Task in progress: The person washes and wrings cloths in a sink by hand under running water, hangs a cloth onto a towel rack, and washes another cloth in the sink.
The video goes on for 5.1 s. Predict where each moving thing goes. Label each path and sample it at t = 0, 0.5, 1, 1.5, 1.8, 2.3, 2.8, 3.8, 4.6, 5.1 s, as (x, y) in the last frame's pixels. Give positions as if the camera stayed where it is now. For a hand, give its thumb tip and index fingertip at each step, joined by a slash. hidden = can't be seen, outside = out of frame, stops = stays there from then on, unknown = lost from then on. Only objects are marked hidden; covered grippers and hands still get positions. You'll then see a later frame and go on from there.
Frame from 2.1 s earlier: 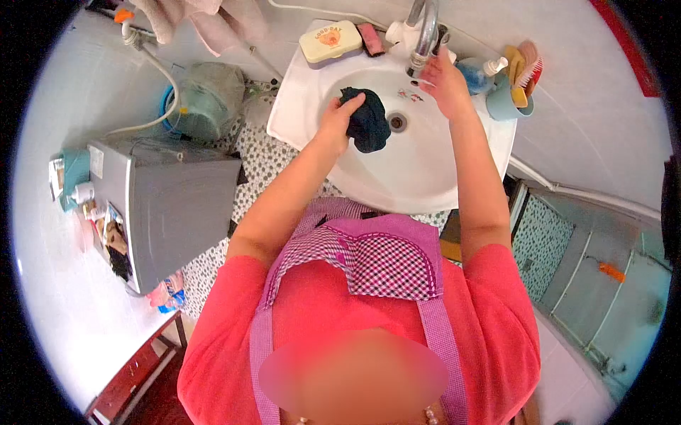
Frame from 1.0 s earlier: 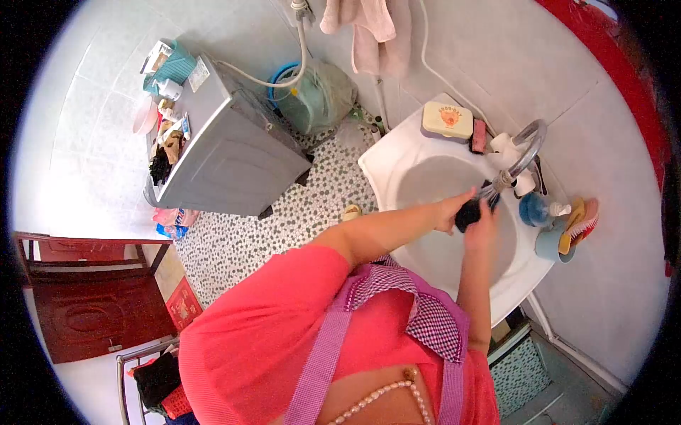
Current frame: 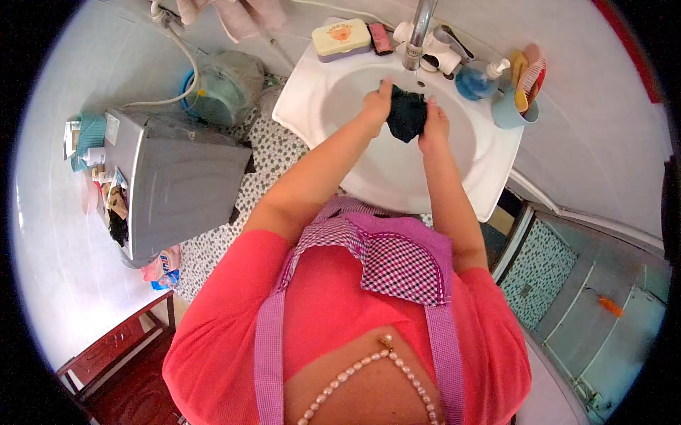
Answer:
dark teal cloth: (406, 113) (406, 123) (400, 82) (421, 106) (427, 112) (434, 122) (434, 126) (395, 98) (392, 99) (378, 114)
left hand: (388, 81)/(388, 94) (397, 112)/(407, 116) (418, 97)/(410, 83) (429, 139)/(434, 126) (429, 128)/(424, 119) (441, 154)/(443, 129) (403, 93)/(404, 102) (388, 79)/(384, 76) (396, 96)/(396, 81) (378, 95)/(393, 97)
right hand: (435, 98)/(425, 101) (418, 106)/(428, 99) (423, 74)/(405, 70) (425, 122)/(410, 93) (430, 119)/(428, 101) (443, 135)/(444, 107) (449, 149)/(463, 128) (408, 104)/(407, 95) (441, 100)/(433, 92) (380, 110)/(391, 103)

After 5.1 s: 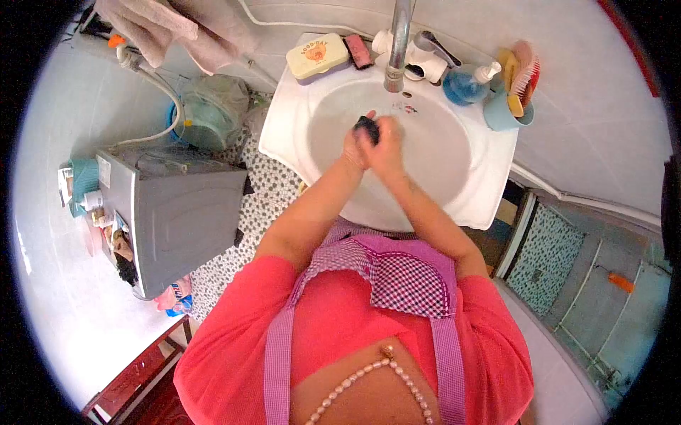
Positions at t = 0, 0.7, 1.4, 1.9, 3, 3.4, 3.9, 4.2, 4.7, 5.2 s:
dark teal cloth: (367, 130) (396, 123) (414, 136) (469, 161) (489, 182) stops
blue hand towel with loop: hidden hidden hidden hidden hidden (89, 76) (117, 60) (89, 107) (80, 112) (93, 93)
left hand: (364, 115)/(379, 114) (402, 146)/(411, 128) (416, 153)/(410, 144) (404, 185)/(410, 148) (305, 122)/(324, 110) (118, 83)/(122, 78) (118, 66)/(124, 62) (84, 111)/(90, 99) (82, 111)/(84, 102) (100, 95)/(102, 91)
right hand: (368, 132)/(378, 123) (396, 133)/(408, 106) (425, 147)/(422, 136) (473, 186)/(485, 154) (416, 77)/(430, 60) (412, 124)/(427, 118) (330, 119)/(344, 110) (265, 89)/(269, 83) (229, 88)/(231, 85) (245, 96)/(246, 93)

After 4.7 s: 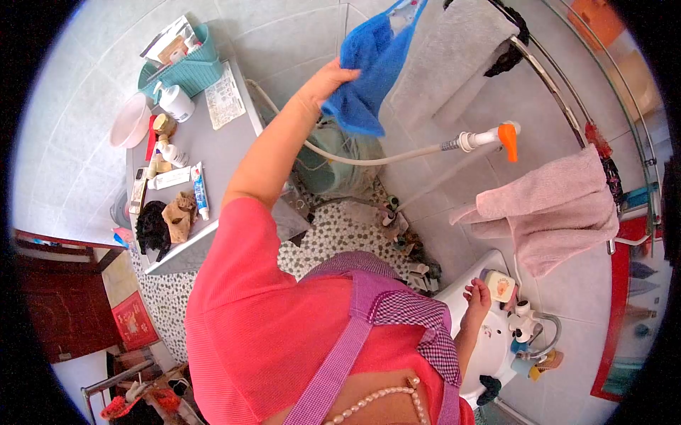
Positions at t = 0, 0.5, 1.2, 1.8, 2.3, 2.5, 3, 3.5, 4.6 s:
blue hand towel with loop: (370, 72) (376, 62) (380, 24) (525, 322) (503, 383) (499, 385) (495, 375) (513, 370) (513, 368)
left hand: (361, 67)/(371, 59) (370, 72)/(367, 66) outside (536, 272)/(538, 296) (496, 362)/(492, 356) (493, 364)/(492, 358) (490, 356)/(492, 353) (514, 340)/(519, 347) (514, 344)/(512, 351)
right hand: (477, 287)/(475, 281) (471, 293)/(470, 288) (473, 320)/(472, 316) (455, 309)/(458, 296) (496, 368)/(496, 359) (495, 374)/(498, 365) (535, 349)/(527, 348) (530, 343)/(528, 338) (530, 333)/(537, 326)

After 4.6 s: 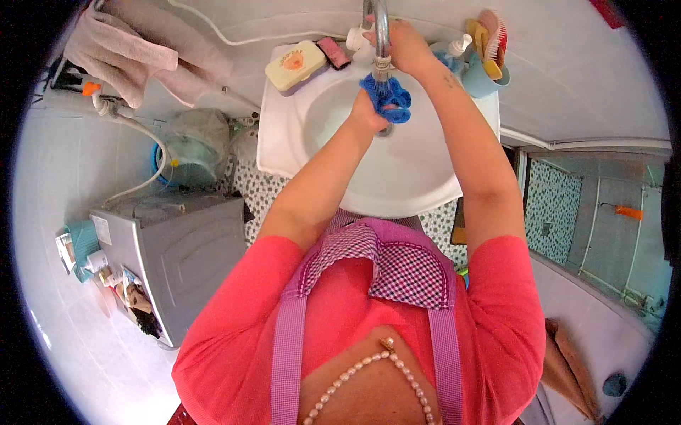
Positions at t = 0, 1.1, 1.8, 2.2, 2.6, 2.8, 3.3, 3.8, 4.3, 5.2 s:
blue hand towel with loop: (387, 99) (405, 105) (428, 66) (426, 63) (427, 67) (426, 74) (429, 68) (427, 67) (423, 74) (421, 72)
left hand: (382, 74)/(389, 83) (390, 76)/(413, 79) (418, 42)/(436, 41) (416, 44)/(432, 41) (416, 44)/(432, 44) (409, 53)/(428, 49) (415, 47)/(435, 46) (407, 44)/(427, 43) (401, 51)/(422, 50) (394, 47)/(414, 45)
right hand: (374, 43)/(374, 28) (429, 64)/(464, 52) (463, 64)/(458, 34) (463, 67)/(455, 38) (468, 64)/(463, 34) (468, 66)/(461, 37) (461, 48)/(453, 30) (468, 59)/(461, 33) stops

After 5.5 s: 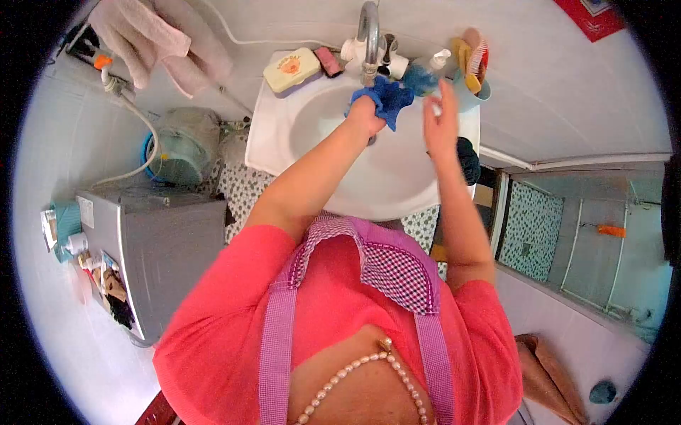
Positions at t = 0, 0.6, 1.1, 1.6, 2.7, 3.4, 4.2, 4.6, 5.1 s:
blue hand towel with loop: (385, 100) (350, 123) (371, 124) (357, 115) (370, 126) (369, 131) (373, 131) (360, 135) (356, 122)
left hand: (376, 83)/(389, 80) (359, 119)/(368, 124) (360, 128)/(374, 127) (357, 128)/(370, 124) (348, 127)/(381, 143) (365, 129)/(381, 129) (355, 123)/(373, 127) (354, 124)/(358, 123) (347, 112)/(356, 115)
right hand: (424, 103)/(443, 80) (366, 119)/(359, 117) (397, 117)/(372, 116) (347, 126)/(354, 122) (341, 130)/(345, 130) (383, 114)/(382, 125) (394, 111)/(386, 121) (384, 117)/(381, 113) (347, 139)/(356, 126)

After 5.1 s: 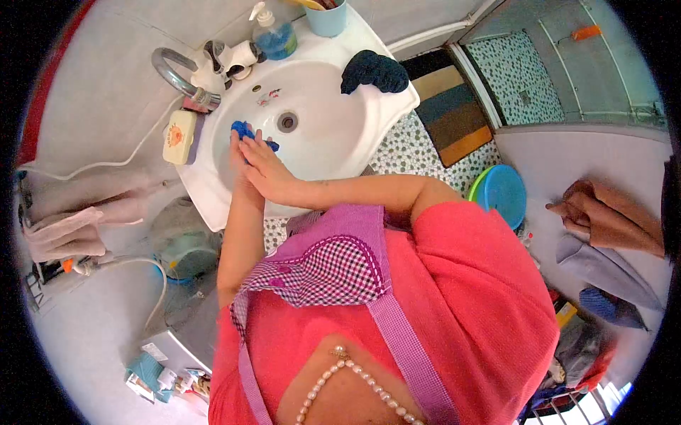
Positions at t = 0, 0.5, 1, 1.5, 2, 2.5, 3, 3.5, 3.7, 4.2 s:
blue hand towel with loop: (247, 134) (251, 124) (248, 128) (241, 140) (255, 131) (254, 125) (235, 125) (224, 136) (237, 128) (252, 123)
left hand: (235, 133)/(246, 125) (236, 134)/(253, 124) (249, 125)/(264, 112) (234, 123)/(245, 113) (257, 120)/(268, 105) (245, 110)/(257, 112) (232, 105)/(241, 114) (214, 128)/(218, 120) (222, 128)/(226, 119) (225, 124)/(233, 111)
right hand: (248, 156)/(249, 137) (260, 105)/(266, 102) (255, 114)/(258, 98) (240, 150)/(249, 124) (256, 97)/(263, 95) (267, 84)/(265, 78) (284, 75)/(275, 86) (242, 61)/(238, 76) (206, 79)/(205, 91) (236, 40)/(227, 52)

